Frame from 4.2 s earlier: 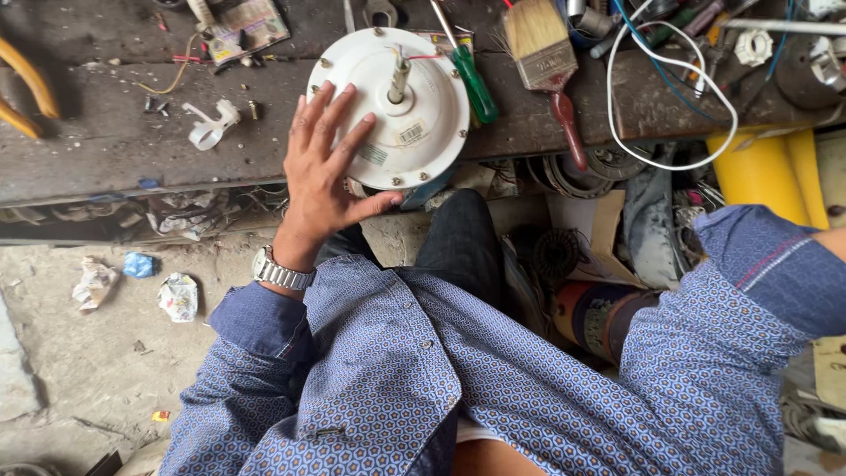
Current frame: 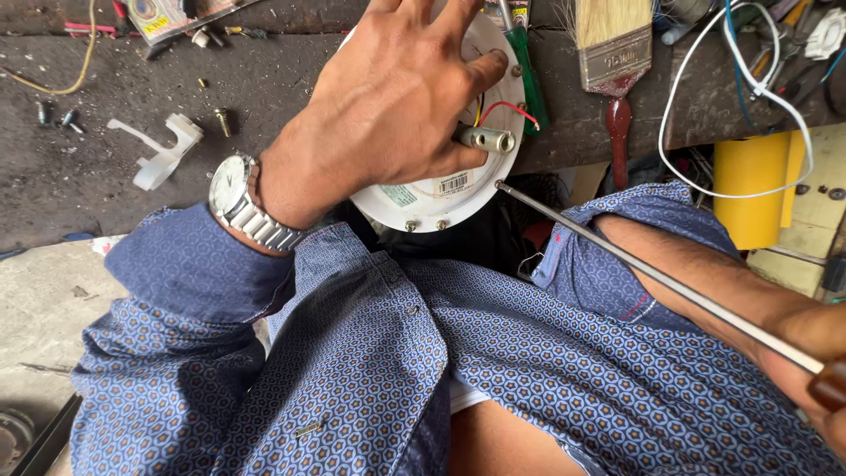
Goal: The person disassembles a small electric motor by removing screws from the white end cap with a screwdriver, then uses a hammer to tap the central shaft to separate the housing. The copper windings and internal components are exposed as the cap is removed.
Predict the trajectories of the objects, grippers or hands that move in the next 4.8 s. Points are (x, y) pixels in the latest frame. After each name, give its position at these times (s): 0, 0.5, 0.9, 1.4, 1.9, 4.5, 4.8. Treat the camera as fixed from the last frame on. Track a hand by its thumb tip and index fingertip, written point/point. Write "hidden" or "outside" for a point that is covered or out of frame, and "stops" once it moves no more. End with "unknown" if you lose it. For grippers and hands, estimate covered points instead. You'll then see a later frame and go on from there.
long screwdriver with red-orange handle: hidden hidden hidden (733, 284) outside hidden (825, 270)
small metal screw: hidden hidden hidden (504, 230) (522, 267) hidden (464, 220)
left hand: (485, 153)/(497, 58) (484, 152)/(508, 65) (458, 152)/(495, 59) (451, 26)/(436, 11) (451, 6)/outside (492, 15)/outside outside

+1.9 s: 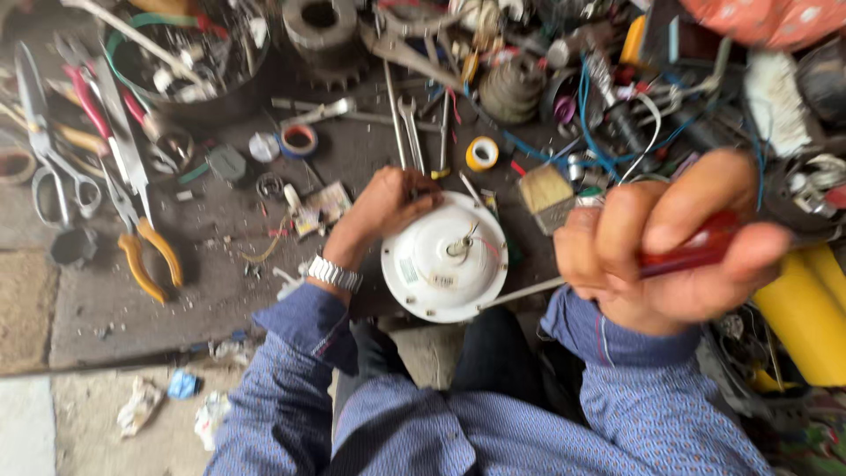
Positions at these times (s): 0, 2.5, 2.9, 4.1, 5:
long screwdriver with red-orange handle: (595, 274) hidden (745, 326) (564, 371) (542, 311)
small metal screw: (480, 308) hidden (467, 320) hidden hidden
left hand: (438, 200)/(438, 193) (457, 201)/(444, 188) (455, 192)/(439, 181) (442, 324)/(451, 313) (417, 312)/(411, 306)

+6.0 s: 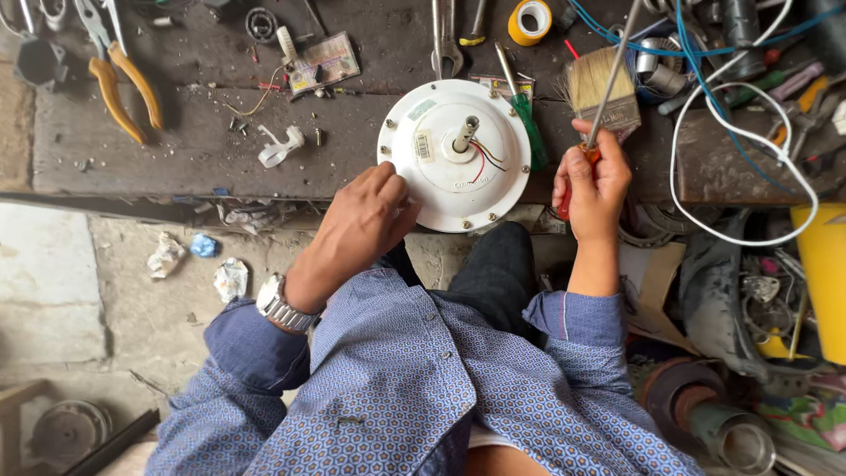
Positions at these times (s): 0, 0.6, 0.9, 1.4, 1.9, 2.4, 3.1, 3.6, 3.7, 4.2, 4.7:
long screwdriver with red-orange handle: (599, 116) (597, 110) (599, 107) (600, 109) (643, 144) (764, 209) outside (822, 306) (842, 328) (770, 222) (733, 226)
left hand: (415, 209)/(397, 200) (412, 194)/(395, 189) (361, 154)/(354, 152) (327, 147)/(313, 132) (403, 186)/(369, 159) (405, 192)/(389, 153) (408, 199)/(369, 137) (422, 240)/(380, 151) (424, 240)/(380, 151) (428, 244)/(381, 153) (429, 246)/(382, 155)
right hand: (572, 148)/(574, 125) (568, 147)/(570, 126) (569, 150)/(571, 127) (571, 147)/(572, 126) (608, 176)/(632, 166) (672, 266)/(763, 230) outside outside outside outside outside/(845, 236)

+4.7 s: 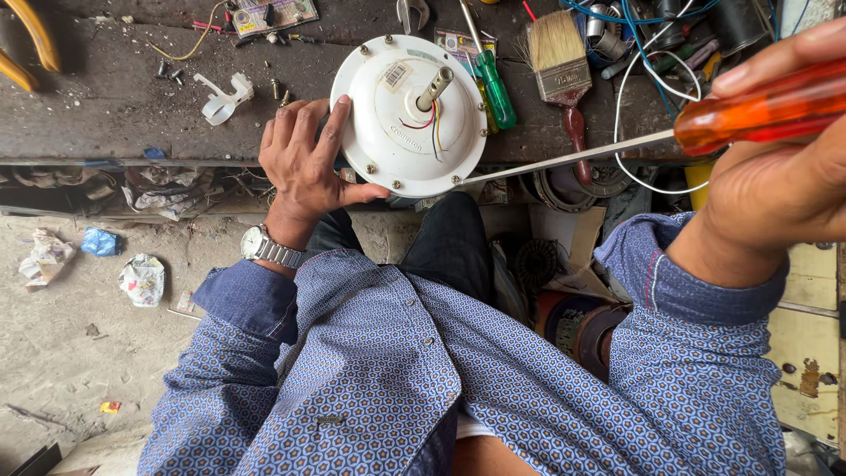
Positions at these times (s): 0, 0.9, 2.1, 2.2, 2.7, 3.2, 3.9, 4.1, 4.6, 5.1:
white round electric motor: (408, 115) (409, 116) (411, 114) (409, 112) (408, 116) (410, 114) (413, 129) stops
long screwdriver with red-orange handle: (668, 136) (677, 134) (652, 159) (646, 155) (641, 149) (644, 177) (677, 314) (688, 318) (693, 306) (681, 308)
small metal screw: (456, 180) (458, 180) (462, 179) (461, 176) (462, 173) (459, 169) (463, 213) (467, 213) stops
left hand: (396, 193)/(345, 97) (396, 195)/(344, 98) (398, 199)/(347, 105) (397, 198)/(346, 109) (390, 36)/(353, 27) (392, 31)/(392, 40) (401, 40)/(403, 50) (402, 44)/(403, 58) stops
right hand: outside/(747, 134) outside/(762, 127) outside/(767, 136) outside/(769, 128) outside/(759, 120) outside/(767, 194) (708, 337)/(671, 327) (767, 378)/(685, 363) (718, 360)/(659, 344) (703, 301)/(673, 279)

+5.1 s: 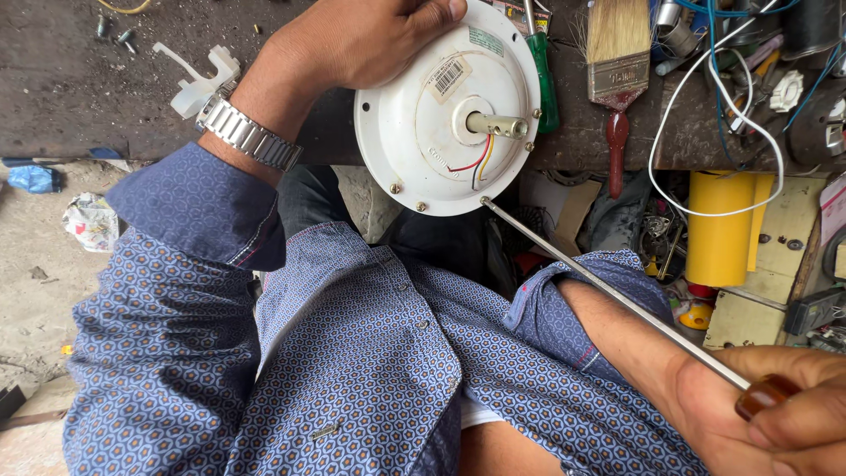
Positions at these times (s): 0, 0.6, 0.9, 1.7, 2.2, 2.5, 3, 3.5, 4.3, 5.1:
white round electric motor: (447, 107) (448, 110) (452, 109) (442, 104) (436, 101) (431, 106) (432, 104) (461, 81) (457, 74) (452, 80)
long screwdriver with red-orange handle: (694, 350) (693, 348) (693, 342) (746, 208) (748, 250) (716, 267) (682, 295) (739, 186) (730, 243) (727, 286)
small metal screw: (485, 201) (486, 202) (488, 201) (525, 128) (483, 217) (478, 223) (462, 210) (521, 185) (499, 165) (495, 175)
right hand: (719, 351)/(691, 318) outside/(830, 341) outside outside/(827, 274) outside outside outside outside outside (839, 383)/(843, 368)

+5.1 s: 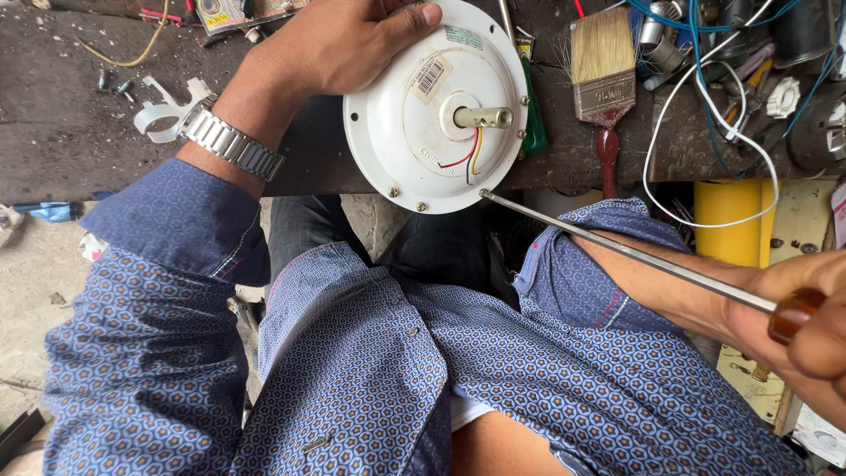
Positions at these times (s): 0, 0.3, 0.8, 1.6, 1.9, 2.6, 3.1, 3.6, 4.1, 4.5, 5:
white round electric motor: (435, 106) (437, 108) (439, 109) (452, 183) (466, 193) (416, 107) (429, 106) (419, 105) stops
long screwdriver with red-orange handle: (727, 290) (724, 281) (727, 287) (839, 310) (793, 426) (738, 305) (770, 203) (727, 287) (695, 277) (692, 304) (667, 269)
small metal screw: (484, 193) (484, 192) (486, 192) (563, 327) (554, 377) (537, 269) (540, 225) (482, 295) (445, 315) (443, 312) (426, 268)
left hand: (433, 12)/(433, 21) (434, 15)/(432, 29) (439, 20)/(435, 27) (478, 98)/(479, 105) (498, 113)/(499, 117) outside (377, 147)/(340, 63) (345, 106)/(321, 61) (381, 168)/(351, 89) (381, 167)/(358, 100) (379, 160)/(357, 97)
right hand: outside outside outside outside outside (728, 321)/outside (813, 248)/outside (785, 310)/outside (761, 297)/outside (754, 341)/outside (724, 327)/(807, 237)

